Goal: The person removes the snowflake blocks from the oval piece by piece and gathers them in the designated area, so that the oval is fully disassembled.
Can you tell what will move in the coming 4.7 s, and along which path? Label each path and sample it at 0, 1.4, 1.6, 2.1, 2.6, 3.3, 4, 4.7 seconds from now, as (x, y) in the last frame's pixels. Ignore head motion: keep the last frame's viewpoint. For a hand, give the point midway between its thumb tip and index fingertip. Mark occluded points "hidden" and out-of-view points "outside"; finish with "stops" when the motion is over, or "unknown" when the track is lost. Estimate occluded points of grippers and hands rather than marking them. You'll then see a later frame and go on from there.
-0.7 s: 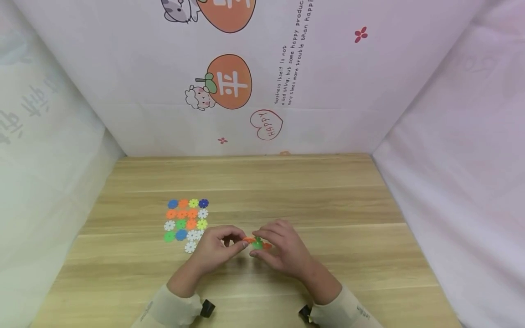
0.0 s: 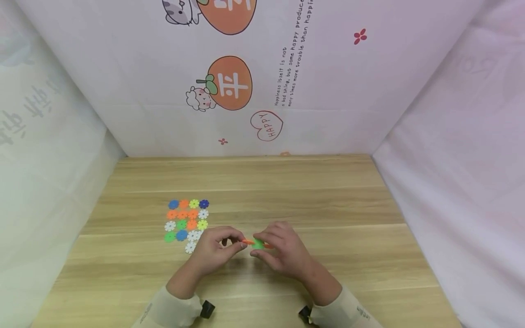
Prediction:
orange snowflake block: (248, 242) (206, 225) (202, 226) (194, 228) (187, 233) (182, 241) (180, 245) (180, 247)
green snowflake block: (258, 244) (269, 238) (269, 238) (269, 238) stops
orange snowflake block: (267, 245) (279, 240) (280, 240) (279, 241) stops
left hand: (251, 245) (206, 230) (202, 229) (193, 232) (186, 234) (182, 241) (180, 244) (179, 247)
right hand: (257, 247) (269, 240) stops

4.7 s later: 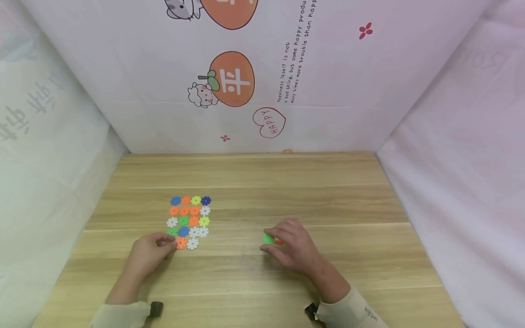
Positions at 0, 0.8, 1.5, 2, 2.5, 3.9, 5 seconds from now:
green snowflake block: (267, 239) (267, 240) (264, 243) (259, 245) (254, 248) (242, 246) (185, 236)
orange snowflake block: (278, 241) (278, 242) (274, 245) (269, 247) hidden (254, 248) (238, 240)
left hand: (181, 243) (191, 235) (219, 231) (240, 242) (255, 249) (239, 244) (186, 235)
right hand: (268, 241) (267, 242) (263, 245) (258, 249) (254, 252) (258, 248) (242, 241)

